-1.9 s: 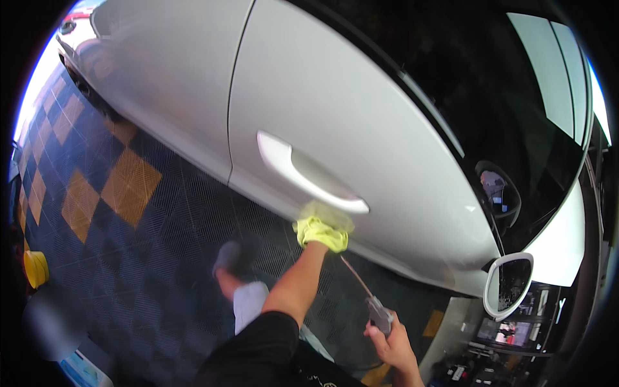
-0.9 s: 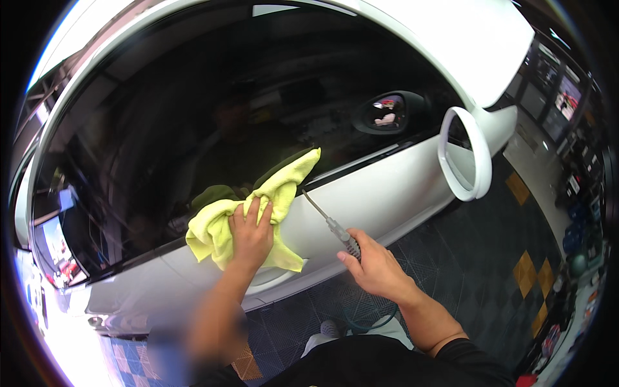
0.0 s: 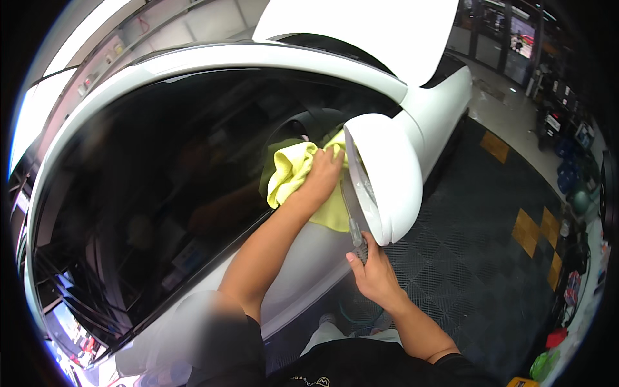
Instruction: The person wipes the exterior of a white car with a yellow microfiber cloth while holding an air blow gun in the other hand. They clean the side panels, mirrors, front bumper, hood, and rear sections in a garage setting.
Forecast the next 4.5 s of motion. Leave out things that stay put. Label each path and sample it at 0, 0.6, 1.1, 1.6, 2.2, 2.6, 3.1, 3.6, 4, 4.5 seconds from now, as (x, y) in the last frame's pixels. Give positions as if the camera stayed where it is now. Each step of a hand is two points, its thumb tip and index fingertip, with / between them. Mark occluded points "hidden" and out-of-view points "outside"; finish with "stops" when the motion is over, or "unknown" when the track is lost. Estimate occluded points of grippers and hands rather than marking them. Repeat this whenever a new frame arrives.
yellow microfiber cloth: (305, 174) (350, 131) (370, 197) (345, 132) (339, 153) (358, 151) (363, 170) (370, 221) (349, 165) (353, 133)
gray air blow gun with teal hose: (357, 237) (389, 305) (392, 311) (392, 307) (388, 298) (406, 322) (398, 311) (421, 330) (396, 302) (428, 276)
left hand: (331, 166)/(339, 151) (330, 125)/(347, 118) (389, 235)/(394, 221) (365, 153)/(371, 138) (370, 164)/(376, 150) (359, 107)/(368, 104) (353, 137)/(363, 144) (400, 231)/(407, 217) (369, 165)/(368, 155) (355, 113)/(358, 100)
right hand: (349, 255)/(365, 233) (362, 320)/(394, 300) (361, 328)/(396, 307) (364, 322)/(398, 299) (357, 318)/(398, 288) (379, 341)/(411, 315) (376, 332)/(409, 309) (391, 345)/(421, 328) (373, 324)/(403, 303) (407, 302)/(431, 271)

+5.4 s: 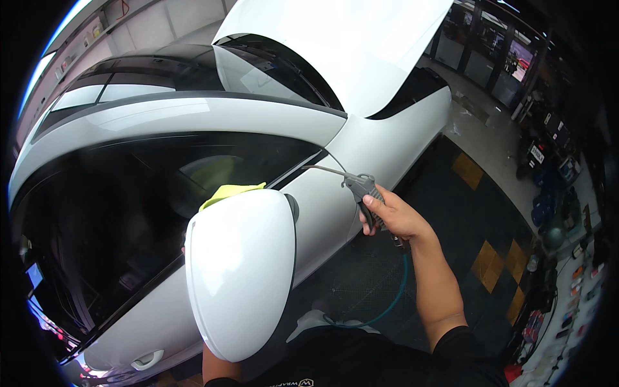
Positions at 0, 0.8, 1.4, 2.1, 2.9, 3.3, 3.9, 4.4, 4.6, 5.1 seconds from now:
yellow microfiber cloth: (230, 193) (293, 245) (177, 119) (242, 151) (275, 304) (295, 282) (276, 282) (320, 233) (270, 290) (311, 268)
gray air blow gun with teal hose: (361, 189) (384, 166) (423, 159) (420, 156) (360, 168) (328, 159) (355, 222) (396, 206) (387, 220) (394, 239)
left hand: (233, 242)/(203, 220) (281, 251)/(258, 256) (183, 133)/(147, 131) (264, 153)/(251, 148) (231, 282)/(211, 284) (228, 270)/(208, 271) (215, 292)/(190, 293) (327, 245)/(308, 233) (243, 285)/(224, 282) (271, 270)/(276, 257)
right hand: (363, 195)/(356, 200) (394, 175)/(388, 169) (429, 166)/(424, 167) (427, 163)/(418, 164) (368, 168)/(359, 174) (331, 156)/(330, 163) (359, 220)/(354, 230) (399, 207)/(390, 214) (394, 221)/(383, 227) (396, 244)/(389, 244)

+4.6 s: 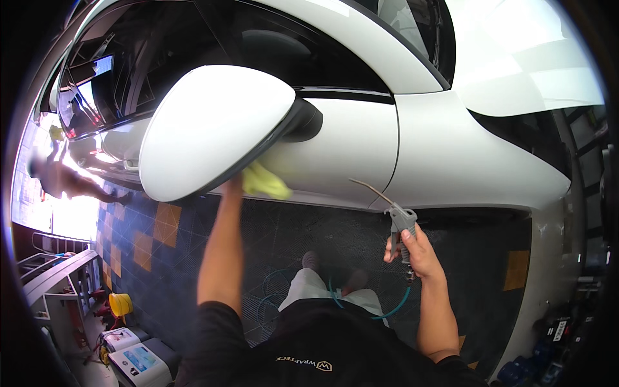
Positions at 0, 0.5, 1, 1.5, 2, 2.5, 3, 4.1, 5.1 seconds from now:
yellow microfiber cloth: (264, 181) (320, 198) (287, 199) (228, 191) (348, 197) (388, 75) (414, 124) (518, 185) hidden
gray air blow gun with teal hose: (401, 223) (391, 244) (337, 276) (341, 276) (359, 265) (434, 220) (455, 255) (515, 252) (384, 238)
left hand: (247, 159)/(235, 146) (289, 172)/(303, 166) (299, 182)/(312, 180) (228, 175)/(237, 176) (344, 212)/(342, 195) (425, 95)/(421, 71) (420, 130)/(428, 110) (523, 186)/(525, 183) unknown
right hand: (404, 229)/(393, 224) (386, 250)/(384, 244) (331, 280)/(332, 279) (335, 279)/(336, 278) (350, 269)/(356, 270) (425, 230)/(429, 218) (452, 261)/(449, 256) (518, 254)/(510, 247) (383, 243)/(381, 243)

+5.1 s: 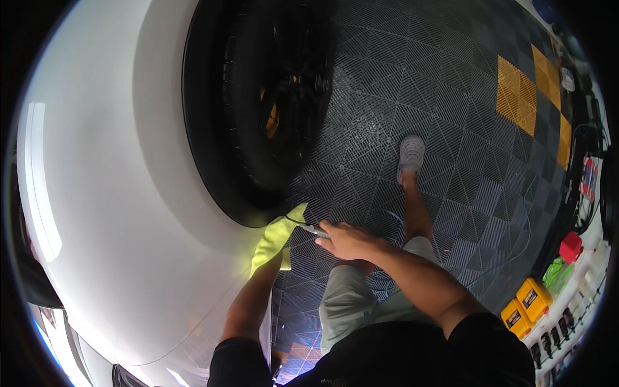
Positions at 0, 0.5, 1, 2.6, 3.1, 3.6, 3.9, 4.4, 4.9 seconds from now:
yellow microfiber cloth: hidden hidden (107, 57) (308, 4) outside outside outside outside outside
gray air blow gun with teal hose: (315, 230) (303, 214) outside outside outside outside hidden hidden hidden
right hand: (318, 241)/(323, 230) (315, 225)/(321, 211) outside outside outside outside unknown

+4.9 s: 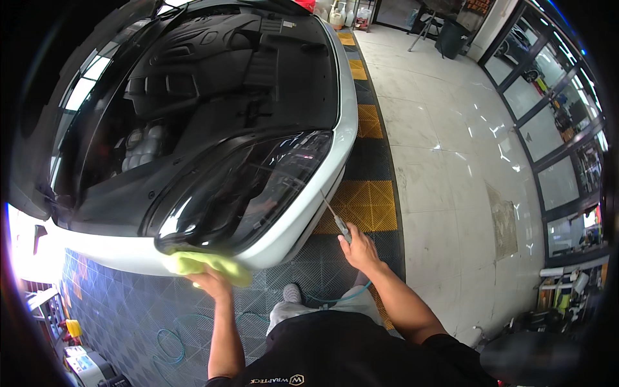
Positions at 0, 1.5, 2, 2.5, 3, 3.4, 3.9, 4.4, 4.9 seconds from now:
yellow microfiber cloth: (210, 266) (251, 283) (301, 242) (346, 143) (319, 206) (297, 284) (290, 267) (302, 230) (342, 173)
gray air blow gun with teal hose: (341, 225) (331, 267) (376, 188) (397, 154) (381, 166) (360, 208) (336, 244) (362, 203) (388, 170)
left hand: (204, 263)/(181, 265) (250, 280)/(251, 282) (318, 237)/(310, 232) (359, 139)/(350, 136) (325, 206)/(319, 203) (278, 298)/(275, 287) (280, 259)/(275, 256) (296, 219)/(292, 215) (346, 167)/(340, 167)
right hand: (340, 237)/(348, 223) (338, 274)/(335, 261) (374, 195)/(373, 190) (396, 159)/(392, 161) (381, 169)/(376, 172) (361, 215)/(358, 218) (341, 251)/(338, 242) (366, 208)/(362, 201) (388, 177)/(386, 176)

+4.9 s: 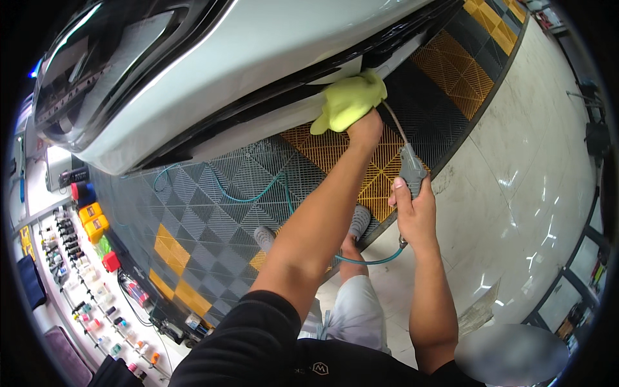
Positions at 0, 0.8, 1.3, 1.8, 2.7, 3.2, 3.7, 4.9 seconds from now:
yellow microfiber cloth: (348, 101) (211, 155) (204, 172) (198, 162) (261, 186) (190, 182) (278, 135) outside
gray air blow gun with teal hose: (411, 168) (311, 157) (242, 180) (231, 204) (239, 203) (227, 194) (356, 157) (496, 33)
left hand: (363, 97)/(355, 89) (223, 146)/(221, 139) (198, 166)/(188, 159) (184, 142)/(193, 135) (249, 178)/(256, 175) (182, 184)/(187, 172) (261, 137)/(273, 128) (466, 5)/outside
right hand: (396, 181)/(401, 173) (303, 160)/(305, 161) (233, 187)/(240, 189) (226, 216)/(238, 202) (235, 216)/(245, 200) (231, 206)/(238, 189) (357, 177)/(370, 157) (502, 44)/(495, 35)

